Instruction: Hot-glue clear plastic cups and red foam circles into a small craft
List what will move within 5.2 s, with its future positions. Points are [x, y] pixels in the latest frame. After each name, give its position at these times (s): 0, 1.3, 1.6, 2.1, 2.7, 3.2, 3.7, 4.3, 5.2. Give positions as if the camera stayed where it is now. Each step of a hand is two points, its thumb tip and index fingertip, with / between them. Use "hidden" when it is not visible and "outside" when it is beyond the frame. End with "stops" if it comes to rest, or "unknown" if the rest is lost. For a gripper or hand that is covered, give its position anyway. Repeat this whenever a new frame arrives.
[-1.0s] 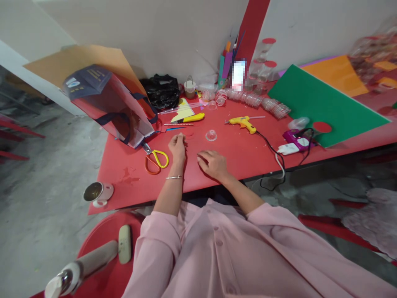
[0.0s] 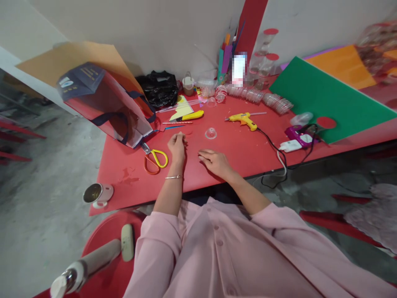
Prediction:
right hand: [202, 157]/[197, 153] [197, 162]/[192, 161] [197, 161]/[191, 159] [199, 159]/[193, 157] [201, 158]/[197, 155] [197, 154]/[196, 144] [200, 152]/[192, 142] [205, 155]/[195, 142] [206, 155]/[197, 145]

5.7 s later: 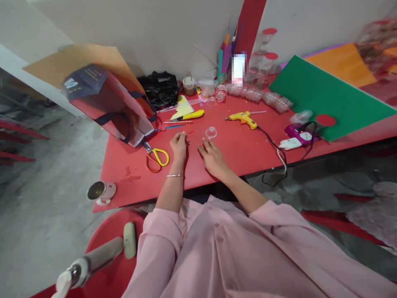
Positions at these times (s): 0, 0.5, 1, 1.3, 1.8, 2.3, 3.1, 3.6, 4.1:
right hand: [205, 154]/[197, 146] [207, 154]/[196, 142] [205, 151]/[195, 137] [202, 154]/[196, 146] [204, 150]/[195, 137] [205, 148]/[196, 136] [205, 145]/[197, 128] [205, 154]/[194, 137] [200, 156]/[192, 146]

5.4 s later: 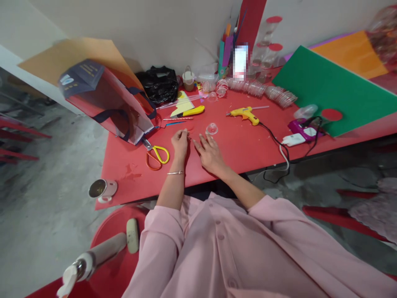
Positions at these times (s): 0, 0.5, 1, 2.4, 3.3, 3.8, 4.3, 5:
right hand: [202, 152]/[192, 140] [197, 157]/[191, 140] [205, 148]/[197, 134] [209, 146]/[202, 125] [201, 150]/[196, 135] [208, 147]/[198, 128] [208, 147]/[201, 127] [202, 156]/[192, 140]

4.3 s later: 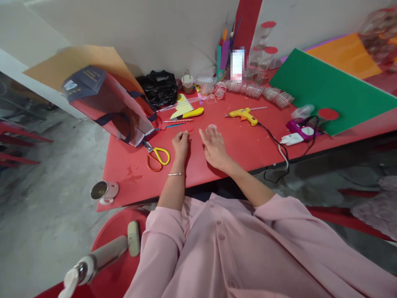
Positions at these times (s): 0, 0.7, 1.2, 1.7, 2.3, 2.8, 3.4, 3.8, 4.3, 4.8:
right hand: [208, 147]/[200, 127] [202, 156]/[193, 140] [208, 148]/[199, 134] [206, 149]/[195, 135] [209, 151]/[199, 136] [208, 147]/[199, 129] [209, 147]/[198, 132] [206, 150]/[195, 139] [207, 153]/[195, 141] [211, 144]/[199, 127]

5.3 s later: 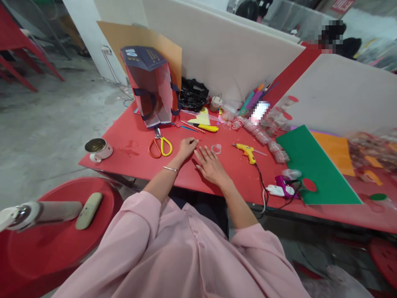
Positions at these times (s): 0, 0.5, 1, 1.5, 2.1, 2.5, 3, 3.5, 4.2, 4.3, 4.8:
right hand: [199, 164]/[195, 150] [203, 161]/[196, 147] [206, 161]/[205, 150] [210, 162]/[210, 145] [213, 158]/[212, 139] [206, 163]/[202, 149] [206, 164]/[201, 150] [211, 159]/[209, 141] [203, 162]/[200, 152] stops

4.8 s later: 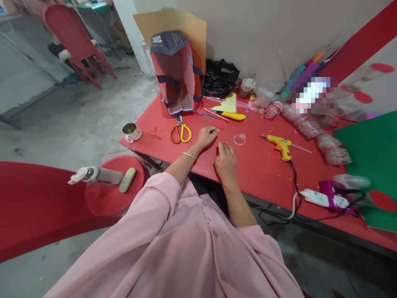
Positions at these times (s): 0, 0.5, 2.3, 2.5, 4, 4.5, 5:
right hand: [221, 153]/[219, 142] [221, 152]/[218, 141] [221, 149]/[218, 131] [217, 151]/[213, 133] [222, 151]/[219, 136] [222, 147]/[221, 131] [221, 151]/[220, 138]

